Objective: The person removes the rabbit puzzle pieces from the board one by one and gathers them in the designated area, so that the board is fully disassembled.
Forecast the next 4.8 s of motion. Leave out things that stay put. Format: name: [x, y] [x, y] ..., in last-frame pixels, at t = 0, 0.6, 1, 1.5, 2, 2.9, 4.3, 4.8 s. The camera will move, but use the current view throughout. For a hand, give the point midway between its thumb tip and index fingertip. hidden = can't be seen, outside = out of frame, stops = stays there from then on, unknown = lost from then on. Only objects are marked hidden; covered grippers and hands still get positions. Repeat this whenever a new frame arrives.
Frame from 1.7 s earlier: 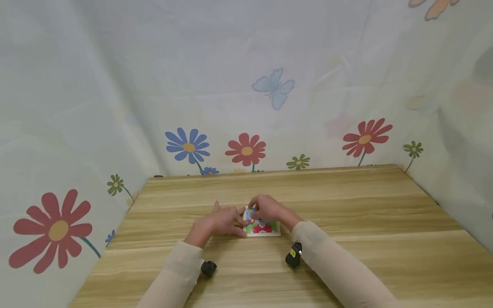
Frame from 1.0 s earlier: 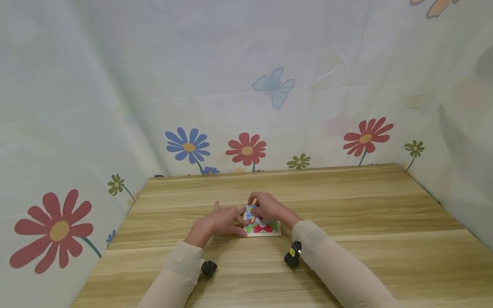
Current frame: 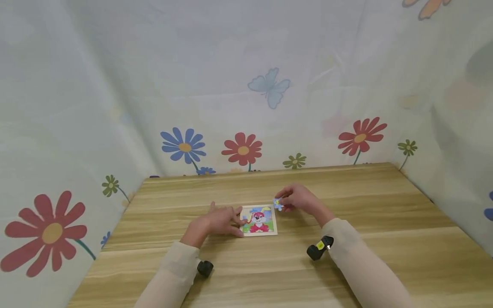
blue corner puzzle piece with sun: [278, 204] [288, 209] stops
right hand: [272, 199] [282, 207] [282, 208] [282, 206] [273, 201] [247, 210] stops

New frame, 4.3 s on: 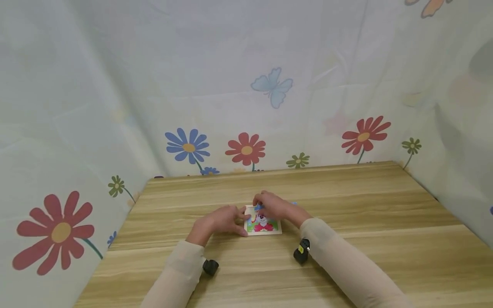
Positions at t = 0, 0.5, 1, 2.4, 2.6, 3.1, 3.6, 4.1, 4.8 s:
blue and red edge puzzle piece: [260, 208] [261, 207] [264, 206] [305, 204] stops
right hand: [251, 208] [252, 206] [253, 205] [297, 200] [296, 200] [296, 201] [295, 201] [290, 195] [261, 212]

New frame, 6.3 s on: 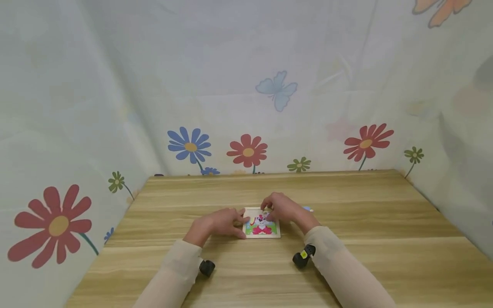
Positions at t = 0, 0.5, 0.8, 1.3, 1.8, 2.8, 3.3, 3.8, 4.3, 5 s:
blue corner puzzle piece with yellow ear: [267, 211] [269, 209] [276, 206] [317, 206] [321, 211] stops
right hand: [258, 213] [259, 210] [267, 205] [307, 202] [312, 209] [311, 209] [305, 198] [264, 212] [250, 219] [251, 218]

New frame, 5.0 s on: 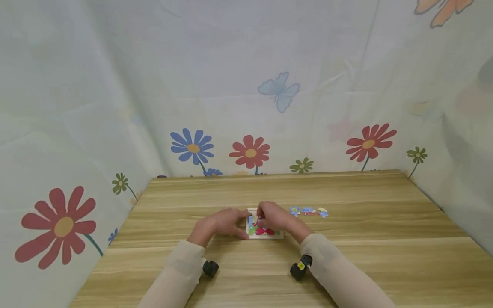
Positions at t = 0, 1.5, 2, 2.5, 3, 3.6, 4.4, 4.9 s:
blue edge puzzle piece with ear tip: [253, 221] [256, 216] [284, 208] [296, 220] stops
right hand: [254, 219] [255, 213] [279, 206] [290, 217] [291, 219] [291, 219] [290, 219] [279, 210]

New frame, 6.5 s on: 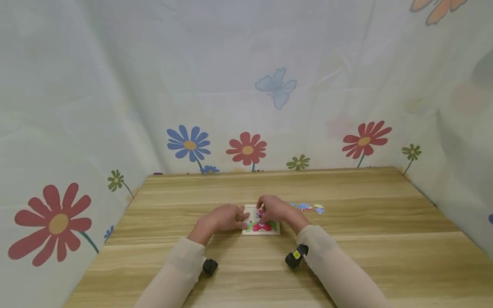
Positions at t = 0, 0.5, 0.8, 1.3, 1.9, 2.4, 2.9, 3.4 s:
rabbit face puzzle piece: [260, 216] [262, 214] [261, 215] [260, 216] [260, 215] [262, 213] [300, 207] [308, 214]
right hand: [253, 214] [254, 215] [253, 213] [252, 213] [251, 211] [254, 210] [292, 201] [300, 211]

